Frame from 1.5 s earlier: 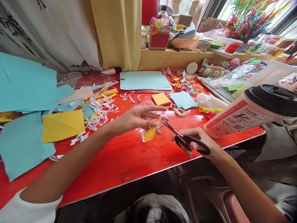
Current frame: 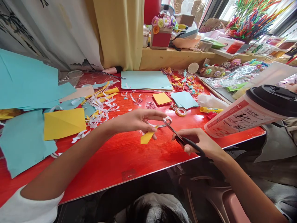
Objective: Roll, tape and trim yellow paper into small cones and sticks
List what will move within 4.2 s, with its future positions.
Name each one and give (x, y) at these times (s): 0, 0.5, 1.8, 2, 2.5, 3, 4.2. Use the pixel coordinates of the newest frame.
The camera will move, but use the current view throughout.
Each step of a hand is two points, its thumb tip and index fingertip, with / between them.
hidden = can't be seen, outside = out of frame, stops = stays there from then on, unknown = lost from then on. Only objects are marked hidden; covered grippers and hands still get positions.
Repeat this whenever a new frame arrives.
black-handled scissors: (182, 139) (192, 134) (174, 115) (174, 114) (172, 111) (163, 119) (146, 127)
thin white tape roll: (158, 122) (157, 119) (159, 122) (159, 120) (162, 116) (156, 117) (152, 116)
yellow paper cone with white tape: (147, 137) (146, 135) (141, 127) (141, 126) (144, 118) (134, 119) (137, 124)
left hand: (157, 130)/(170, 118) (155, 127)/(166, 114) (150, 118)/(170, 94) (149, 113)/(163, 104) (147, 110)/(159, 103) (137, 115)/(135, 108) (138, 119)/(138, 121)
right hand: (180, 150)/(173, 142) (180, 142)/(179, 120) (167, 121)/(169, 112) (167, 122)/(169, 113) (167, 117)/(170, 109) (156, 128)/(153, 116) (142, 135)/(146, 136)

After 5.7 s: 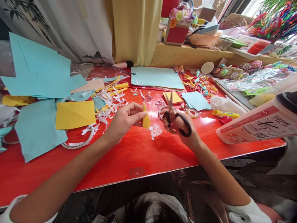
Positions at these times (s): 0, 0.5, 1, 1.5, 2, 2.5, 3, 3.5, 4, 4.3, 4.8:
black-handled scissors: (174, 116) (159, 127) (158, 126) (158, 127) (174, 114) (164, 124) (162, 128) (159, 132) (159, 131) (169, 118) (172, 120)
yellow paper cone with white tape: (146, 118) (151, 123) (151, 123) (151, 123) (144, 119) (141, 111) (143, 113) (141, 117) (140, 115) (137, 111) (135, 140)
left hand: (151, 113)/(146, 113) (152, 116)/(152, 120) (151, 117)/(151, 121) (151, 117)/(151, 120) (149, 115)/(146, 116) (147, 113)/(145, 111) (142, 110)/(143, 113) (139, 112)/(141, 115) (137, 109)/(137, 113) (135, 111)/(136, 109) (137, 126)/(139, 130)
right hand: (172, 116)/(162, 115) (156, 134)/(156, 136) (153, 133)/(156, 136) (153, 134)/(156, 135) (175, 114)/(164, 115) (162, 130)/(150, 122) (158, 137)/(150, 131) (154, 141)/(153, 138) (153, 140)/(156, 139) (161, 124)/(159, 118) (160, 123)/(162, 110)

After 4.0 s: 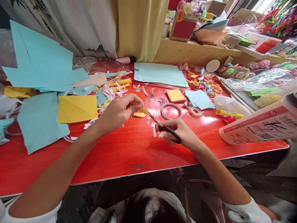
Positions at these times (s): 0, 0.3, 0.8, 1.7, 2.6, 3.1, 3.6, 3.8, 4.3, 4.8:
black-handled scissors: (162, 128) (174, 115) (176, 117) (157, 122) (161, 120) (163, 118) stops
yellow paper cone with white tape: (143, 111) (140, 106) (137, 136) stops
left hand: (141, 105)/(141, 109) (139, 106)/(140, 104) (140, 122)/(141, 126) (146, 121)/(147, 120) (150, 116)/(150, 119) (126, 97)/(127, 96) (116, 101)/(118, 103) (116, 101)/(120, 102) (118, 99)/(117, 98) (103, 97)/(111, 97)
right hand: (156, 136)/(159, 136) (165, 121)/(163, 115) (163, 120)/(166, 107) (161, 127)/(159, 106) (164, 125)/(162, 111) (166, 124)/(166, 110) (165, 125)/(165, 110) (165, 125)/(165, 110) (165, 125)/(165, 111) (164, 124)/(167, 109)

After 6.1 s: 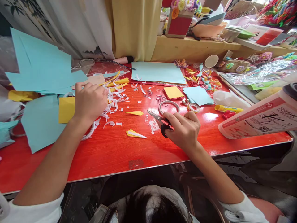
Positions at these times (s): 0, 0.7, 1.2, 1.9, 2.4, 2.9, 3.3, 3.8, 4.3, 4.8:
black-handled scissors: (162, 122) (160, 121) (178, 126) hidden (184, 129) (210, 127) (194, 126) (189, 124) stops
left hand: (106, 90)/(105, 96) (107, 90)/(105, 97) (107, 91)/(105, 98) (108, 92)/(105, 99) (109, 93)/(106, 100) (133, 113)/(134, 110) (133, 111)/(133, 110) (133, 103)/(131, 107) (134, 110)/(134, 110) (136, 118)/(134, 114)
right hand: (163, 118)/(165, 116) (168, 119)/(164, 112) (175, 153)/(153, 117) (242, 152)/(154, 149) (190, 130)/(161, 136) (189, 137)/(200, 110) (198, 130)/(197, 124) (185, 123)/(185, 121) (171, 124)/(168, 124) (170, 125)/(168, 126)

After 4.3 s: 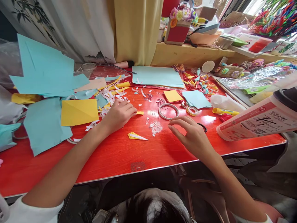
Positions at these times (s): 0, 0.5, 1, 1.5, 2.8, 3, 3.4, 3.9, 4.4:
thin white tape roll: (168, 111) (168, 111) (166, 109) (153, 117) (150, 104) (151, 111) (156, 115) (153, 116) (166, 118)
left hand: (136, 112)/(136, 113) (138, 121)/(136, 117) (145, 120)/(143, 121) (147, 118)/(152, 110) (137, 103)/(138, 86) (144, 108)/(143, 97) (146, 112)/(143, 113) (127, 105)/(132, 111) (138, 111)/(145, 109)
right hand: (172, 126)/(169, 127) (171, 128)/(169, 128) (164, 113)/(165, 115) (159, 108)/(155, 110) (151, 108)/(143, 102) (150, 111)/(145, 114) (148, 117)/(146, 119) (158, 108)/(152, 112) (158, 121)/(156, 124)

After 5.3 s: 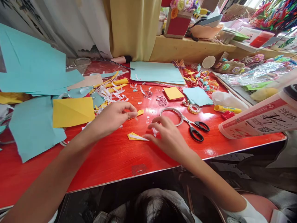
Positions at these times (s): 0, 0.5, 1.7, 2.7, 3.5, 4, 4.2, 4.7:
yellow paper cone with white tape: (136, 137) (136, 133) (142, 113) (143, 113) (144, 111) stops
left hand: (141, 113)/(136, 118) (142, 118)/(141, 117) (140, 107)/(137, 110) (140, 108)/(140, 112) (139, 108)/(139, 109) (139, 108)/(143, 110) (139, 108)/(143, 110) (145, 111)/(144, 115)
right hand: (147, 132)/(149, 127) (138, 135)/(142, 134) (146, 114)/(142, 118) (146, 113)/(140, 115) (148, 111)/(141, 114) (148, 111)/(142, 114) (148, 111)/(143, 114) (147, 115)/(142, 117)

